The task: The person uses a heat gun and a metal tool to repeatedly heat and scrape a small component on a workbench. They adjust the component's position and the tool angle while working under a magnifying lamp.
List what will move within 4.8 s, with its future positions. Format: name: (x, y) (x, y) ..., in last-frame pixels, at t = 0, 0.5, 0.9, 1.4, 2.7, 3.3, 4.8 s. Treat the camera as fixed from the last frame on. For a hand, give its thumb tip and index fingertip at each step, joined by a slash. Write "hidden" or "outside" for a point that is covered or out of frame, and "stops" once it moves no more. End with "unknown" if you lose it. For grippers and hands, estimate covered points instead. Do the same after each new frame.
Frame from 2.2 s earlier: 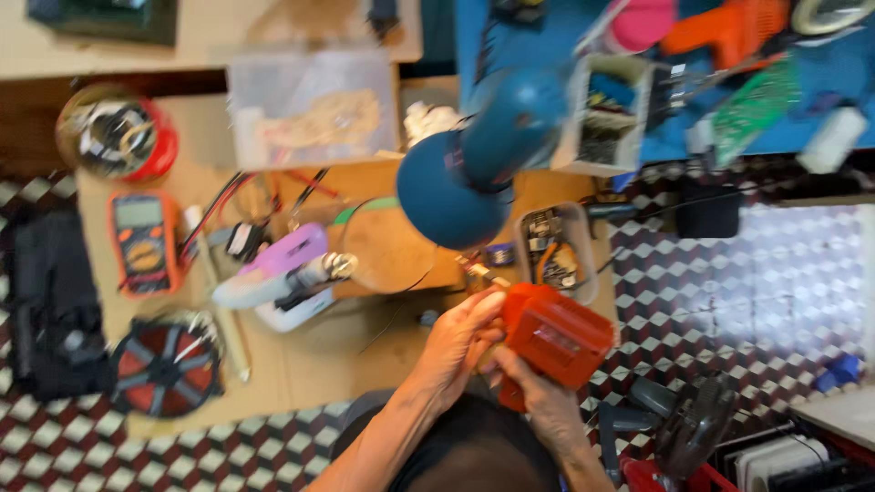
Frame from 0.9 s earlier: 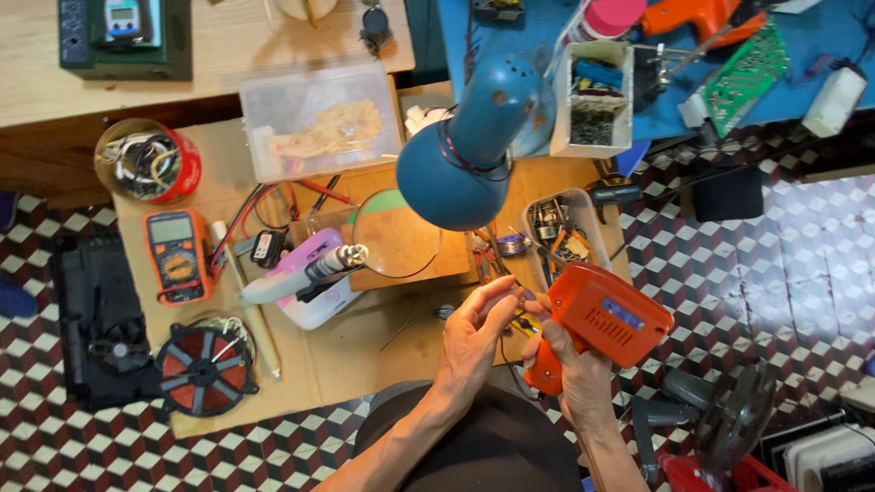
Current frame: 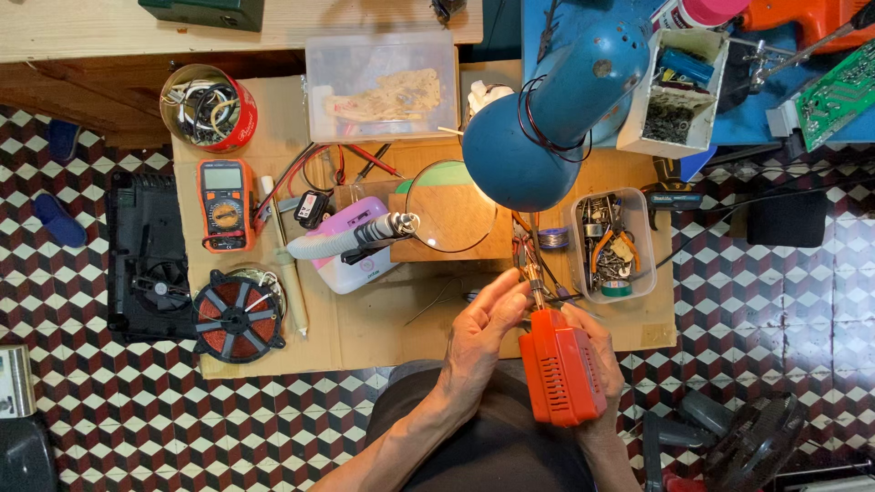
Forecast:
orange soldering gun: (559, 366) (560, 367) (559, 369) (558, 368) (564, 366) (589, 350) (591, 341)
left hand: (514, 301)/(514, 273) (501, 287)/(488, 232) (500, 282)/(494, 237) (508, 248)/(522, 254) (480, 245)/(503, 245) (491, 247)/(513, 255) (472, 278)/(487, 279)
right hand: (587, 341)/(569, 314) (592, 340)/(566, 310) (593, 341)/(568, 312) (586, 340)/(563, 309) (590, 336)/(566, 308) (547, 351)/(549, 323) (575, 350)/(540, 343)

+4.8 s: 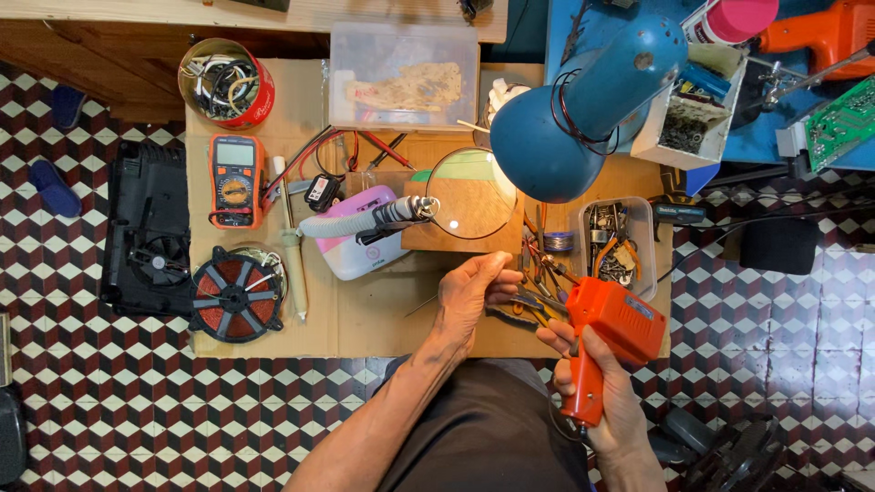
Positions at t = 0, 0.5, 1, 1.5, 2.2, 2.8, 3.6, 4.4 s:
orange soldering gun: (610, 325) (533, 364) (477, 347) (478, 339) (483, 340) (478, 340) stops
thin metal file: hidden hidden hidden hidden (557, 268) (512, 271) (511, 261) (496, 259)
left hand: (497, 259)/(509, 263) (521, 413)/(508, 338) (481, 362)/(478, 334) (451, 350)/(467, 334) (473, 353)/(475, 337) (455, 349)/(467, 331) (452, 346)/(464, 329) (448, 342)/(467, 324)
right hand: (594, 333)/(558, 328) (527, 365)/(547, 336) (510, 360)/(512, 309) (534, 261)/(542, 255) (558, 296)/(557, 287) (531, 298)/(521, 273) (531, 294)/(523, 271) (512, 280)/(502, 258)

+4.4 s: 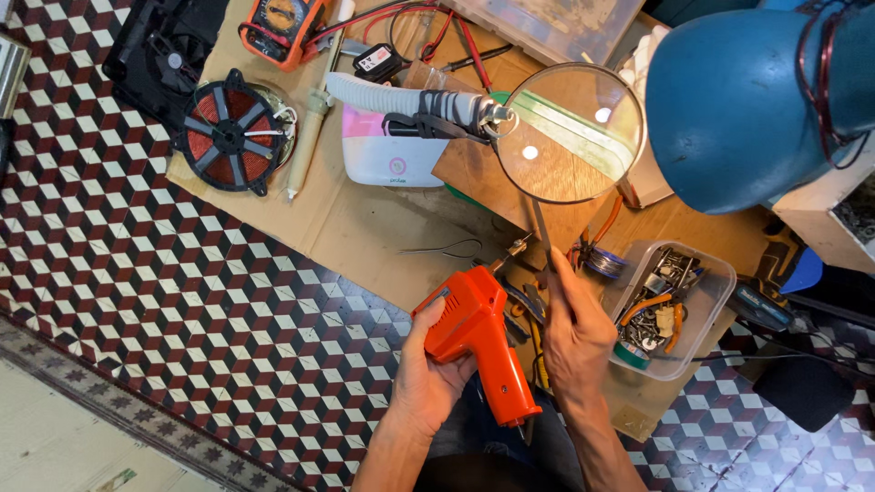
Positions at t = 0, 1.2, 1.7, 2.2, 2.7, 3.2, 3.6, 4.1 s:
thin metal file: (545, 239) (550, 242) (535, 232) (562, 244) (550, 243) (563, 244) (537, 211) (530, 203)
left hand: (433, 302)/(465, 295) (492, 343)/(449, 300) (489, 341)/(449, 300) (482, 329)/(443, 290) (486, 330)/(446, 292) (491, 335)/(448, 302) stops
right hand: (549, 274)/(554, 242) (561, 286)/(564, 252) (553, 284)/(554, 250) (566, 294)/(566, 261) (557, 287)/(561, 253) (571, 300)/(575, 269) (548, 264)/(550, 229) (548, 258)/(550, 226)

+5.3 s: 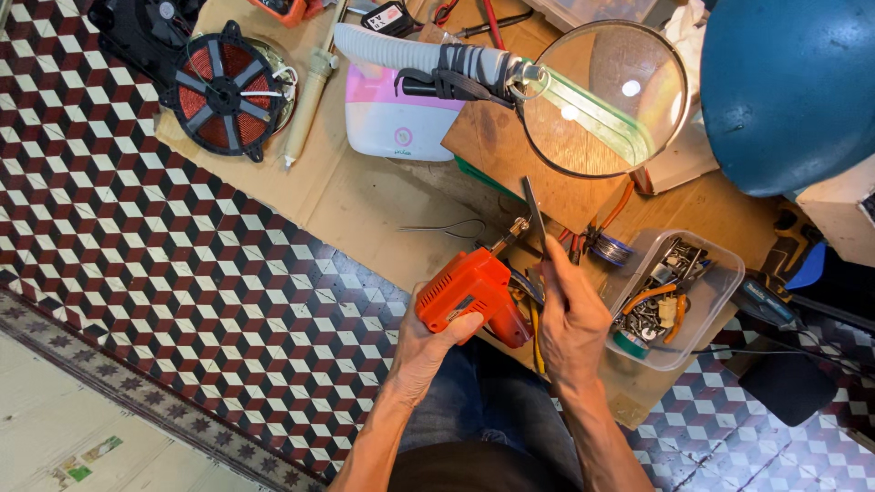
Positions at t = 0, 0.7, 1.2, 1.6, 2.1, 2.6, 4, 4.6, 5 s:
orange soldering gun: (465, 291) (466, 294) (464, 290) (457, 288) (493, 316) (509, 333) (483, 309) (479, 301) (478, 303)
thin metal file: (537, 220) (543, 219) (536, 191) (573, 240) (575, 272) (581, 269) (558, 248) (549, 215) (556, 215)
left hand: (476, 318)/(457, 283) (454, 303)/(467, 279) (437, 289)/(467, 285) (460, 307)/(456, 285) (474, 347)/(455, 312) (483, 317)/(481, 293) (470, 296)/(487, 297) (481, 303)/(483, 290) (482, 305)/(480, 290)
right hand: (547, 266)/(553, 230) (554, 260)/(558, 225) (549, 253)/(555, 223) (576, 286)/(565, 272) (553, 307)/(533, 297) (573, 305)/(558, 295) (568, 299)/(575, 268) (559, 267)/(563, 233) (559, 264)/(568, 230)

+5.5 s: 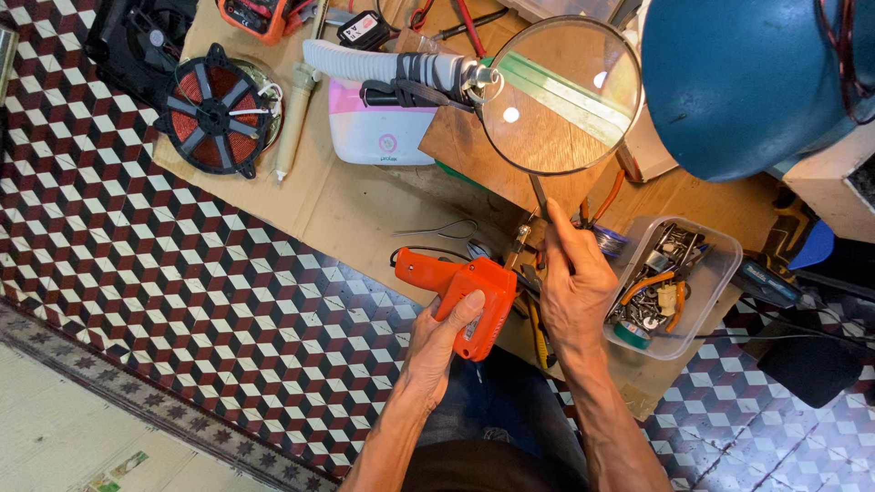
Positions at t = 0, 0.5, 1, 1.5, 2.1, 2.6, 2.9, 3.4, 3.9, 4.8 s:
orange soldering gun: (473, 301) (475, 300) (475, 298) (478, 294) (479, 295) (480, 306) (483, 308) (507, 317) (512, 317) (495, 303)
thin metal file: (540, 195) (563, 222) (552, 235) (569, 236) (558, 221) (556, 236) (568, 229) (566, 234) (561, 210) (572, 239)
left hand: (474, 299)/(481, 288) (481, 305)/(476, 286) (484, 304)/(477, 286) (505, 310)/(473, 290) (518, 313)/(475, 289) (521, 317)/(462, 279) (524, 319)/(461, 282) (526, 325)/(480, 285) (529, 325)/(482, 285) (529, 321)/(475, 273)
right hand: (553, 251)/(558, 218) (568, 265)/(574, 232) (565, 275)/(571, 243) (579, 288)/(584, 258) (568, 268)/(572, 237) (568, 281)/(573, 250) (574, 275)/(578, 243) (578, 270)/(581, 239) (570, 257)/(575, 225) (585, 281)/(588, 250)

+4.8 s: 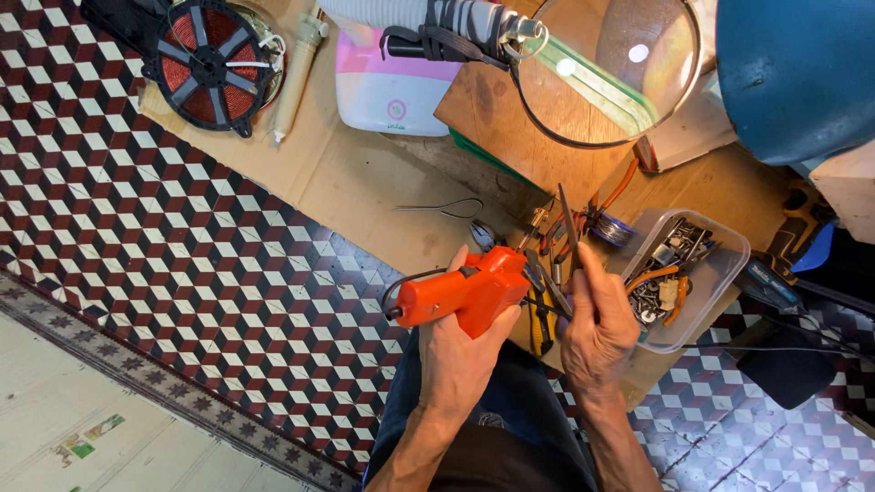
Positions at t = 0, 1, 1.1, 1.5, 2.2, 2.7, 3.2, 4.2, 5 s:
thin metal file: (570, 227) (561, 180) (567, 186) (575, 188) (564, 171) (580, 195) (580, 189) (556, 222) (583, 211)
left hand: (515, 310)/(463, 254) (508, 312)/(475, 259) (502, 309)/(469, 256) (501, 311)/(469, 255) (493, 297)/(487, 269) (474, 286)/(479, 263) (473, 297)/(437, 255) (460, 296)/(461, 265) (462, 293)/(463, 262)
right hand: (578, 273)/(585, 240) (571, 246)/(575, 214) (575, 244)/(581, 211) (578, 243)/(585, 212) (575, 242)/(582, 208) (575, 243)/(584, 211) (581, 230)/(588, 198) (566, 274)/(575, 238) (580, 266)/(592, 230)

